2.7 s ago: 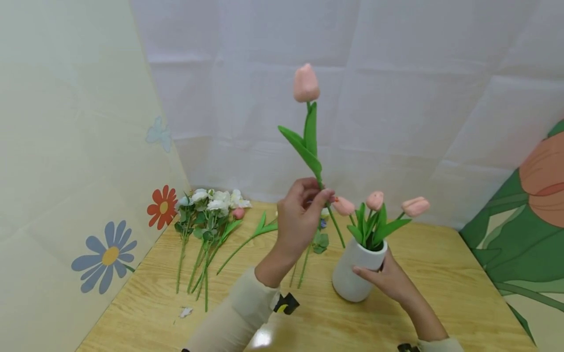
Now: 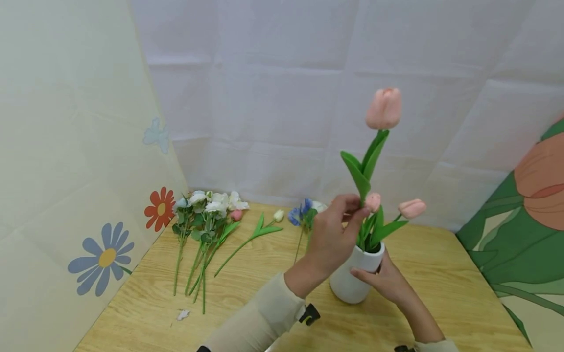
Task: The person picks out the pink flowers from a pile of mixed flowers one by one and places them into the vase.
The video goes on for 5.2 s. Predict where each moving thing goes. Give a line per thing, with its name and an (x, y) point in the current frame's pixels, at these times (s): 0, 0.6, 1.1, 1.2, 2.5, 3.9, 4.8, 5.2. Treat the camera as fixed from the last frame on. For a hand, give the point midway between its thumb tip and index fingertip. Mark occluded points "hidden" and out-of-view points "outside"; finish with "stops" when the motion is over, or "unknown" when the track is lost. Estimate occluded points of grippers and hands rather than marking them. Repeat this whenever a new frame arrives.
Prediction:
light pink tulip: (368, 166) (378, 170) (380, 178) (379, 179) (357, 221) stops
left hand: (379, 207) (383, 210) (382, 217) (382, 217) (377, 222) (337, 230) (307, 235) (298, 237)

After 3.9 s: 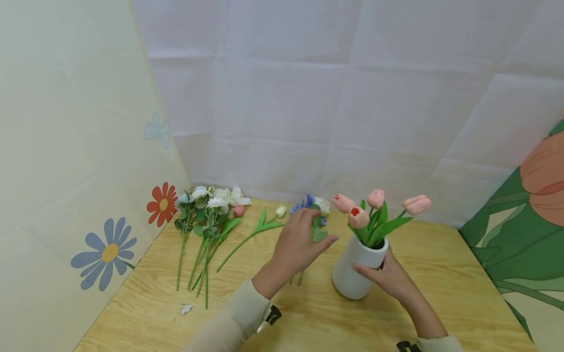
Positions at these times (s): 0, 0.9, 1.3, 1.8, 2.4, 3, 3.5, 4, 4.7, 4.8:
left hand: (340, 226) (310, 231) (301, 233) (291, 235) (276, 236) (261, 237) (248, 242) (239, 242) (235, 245) (234, 246)

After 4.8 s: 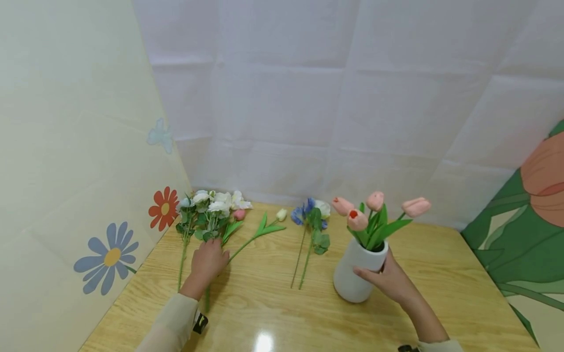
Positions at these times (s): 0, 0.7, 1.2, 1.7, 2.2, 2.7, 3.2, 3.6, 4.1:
deep pink tulip: (227, 234) (226, 235) (226, 235) (229, 235) (231, 230) (232, 224) (237, 217) (242, 213) (247, 207)
left hand: (235, 250) (232, 253) (230, 254) (232, 255) (234, 251) (236, 243) (241, 235) (248, 230) (254, 225)

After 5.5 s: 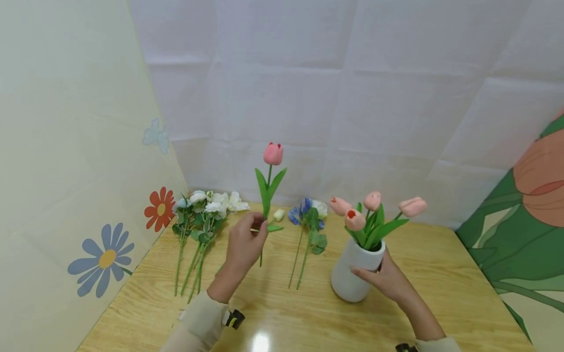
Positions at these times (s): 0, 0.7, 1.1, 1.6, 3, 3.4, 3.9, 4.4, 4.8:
deep pink tulip: (267, 199) (285, 198) (296, 198) (316, 198) (395, 187) (405, 191) (414, 201) (407, 203) (397, 204)
left hand: (278, 221) (298, 222) (312, 225) (332, 229) (401, 225) (408, 224) (411, 226) (405, 229) (399, 233)

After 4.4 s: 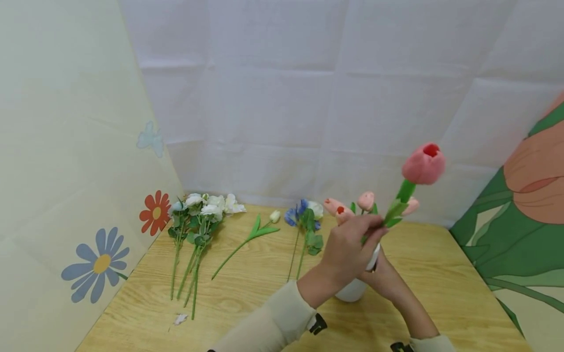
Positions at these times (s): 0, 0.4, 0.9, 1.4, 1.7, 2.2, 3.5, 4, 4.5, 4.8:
deep pink tulip: (401, 202) (391, 204) (385, 210) (369, 214) (371, 221) (370, 225) (377, 232) stops
left hand: (398, 227) (393, 232) (391, 238) (387, 242) (385, 246) (382, 252) (334, 255) (298, 251) (273, 250) (263, 251)

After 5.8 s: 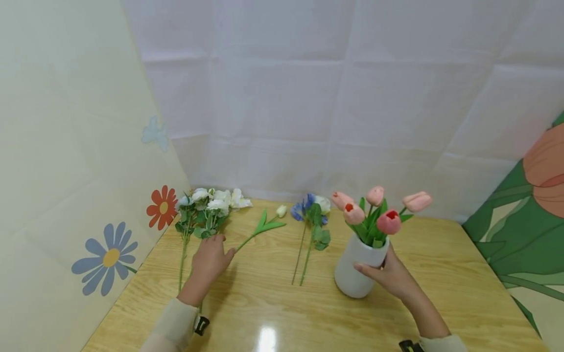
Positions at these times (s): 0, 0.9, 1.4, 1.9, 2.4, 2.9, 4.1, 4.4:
white flower sprig: (207, 222) (207, 222) (207, 222) (207, 224) (206, 223) (206, 221) (229, 211) (247, 214)
left hand: (240, 246) (224, 250) (220, 252) (211, 253) (212, 255) (213, 253) (238, 243) (251, 245)

